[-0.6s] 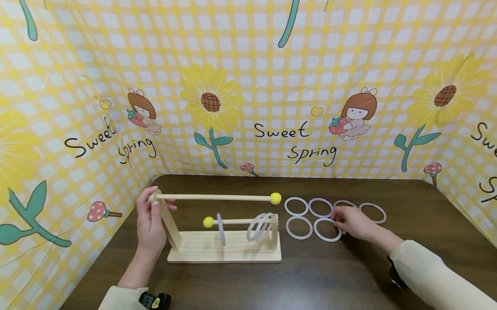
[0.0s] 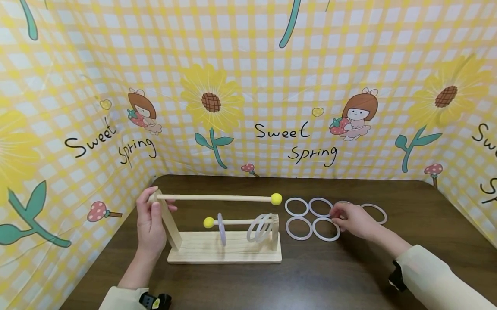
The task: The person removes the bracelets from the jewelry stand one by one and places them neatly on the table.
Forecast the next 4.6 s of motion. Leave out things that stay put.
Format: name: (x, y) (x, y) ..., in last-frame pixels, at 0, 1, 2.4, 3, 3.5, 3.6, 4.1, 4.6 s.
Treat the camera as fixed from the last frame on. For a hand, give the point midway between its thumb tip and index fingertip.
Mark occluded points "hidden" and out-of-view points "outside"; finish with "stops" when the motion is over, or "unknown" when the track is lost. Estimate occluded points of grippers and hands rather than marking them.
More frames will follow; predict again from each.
lavender bangle: (221, 229) (221, 229) (221, 229) (220, 232) (215, 232) (214, 231) (208, 233) (229, 245)
right hand: (321, 218) (260, 253) (214, 248) (210, 245) (205, 244) (203, 243) (203, 244) (228, 250)

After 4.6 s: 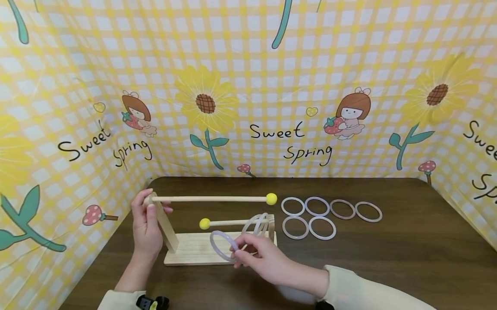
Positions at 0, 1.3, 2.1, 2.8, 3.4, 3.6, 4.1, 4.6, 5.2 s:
lavender bangle: (224, 246) (324, 231) (357, 228) (357, 235) (353, 235) (352, 233) stops
right hand: (224, 251) (325, 229) (354, 218) (351, 224) (347, 226) (345, 224) (344, 222) (341, 220) (307, 232)

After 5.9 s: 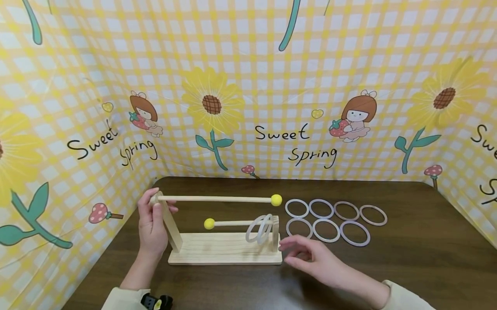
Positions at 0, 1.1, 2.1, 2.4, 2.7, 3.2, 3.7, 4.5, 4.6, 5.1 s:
pale pinkish-white bangle: (257, 228) (257, 228) (247, 233) (237, 234) (229, 235) (220, 235) (212, 231) (226, 248) (232, 249) (264, 258)
right hand: (273, 249) (243, 248) (234, 242) (226, 244) (219, 244) (209, 245) (202, 243) (221, 261) (228, 260) (264, 253)

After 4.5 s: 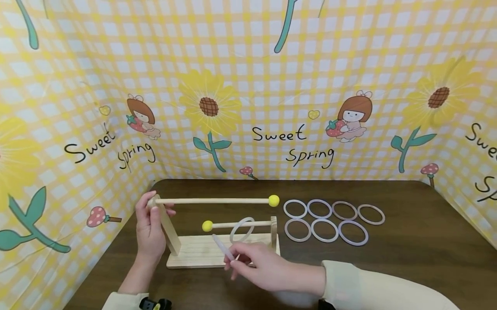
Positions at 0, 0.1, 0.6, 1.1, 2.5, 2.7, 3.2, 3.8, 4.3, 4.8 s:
pale pinkish-white bangle: (224, 249) (230, 250) (262, 258) (296, 245) (375, 220) (381, 220) (389, 228) (387, 233) (385, 236) (383, 237)
right hand: (220, 263) (227, 261) (262, 254) (295, 236) (371, 209) (376, 209) (383, 215) (380, 222) (376, 227) (375, 225)

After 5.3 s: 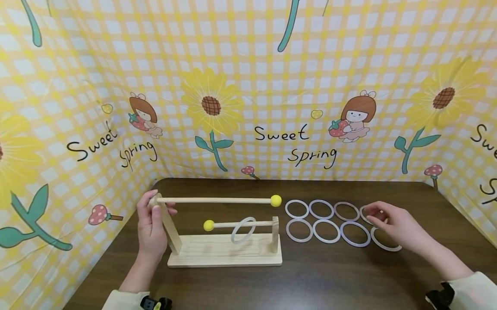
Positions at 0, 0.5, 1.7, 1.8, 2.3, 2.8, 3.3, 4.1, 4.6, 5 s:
translucent white bangle: (244, 231) (244, 231) (244, 231) (244, 231) (244, 231) (244, 232) (242, 235) (220, 235) (205, 238) (218, 257)
right hand: (355, 214) (318, 228) (262, 245) (259, 246) (239, 245) (228, 244) (230, 242) (212, 240) (204, 245) (217, 252)

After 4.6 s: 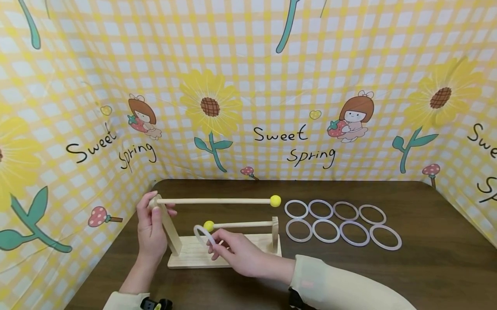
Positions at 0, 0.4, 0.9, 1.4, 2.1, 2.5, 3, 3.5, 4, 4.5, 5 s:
translucent white bangle: (205, 239) (219, 258) (251, 251) (276, 250) (304, 255) (307, 257) (308, 265) (307, 265) (304, 258) stops
right hand: (204, 246) (217, 252) (250, 245) (277, 244) (299, 246) (300, 246) (300, 250) (298, 249) (299, 245) (300, 242) (308, 237)

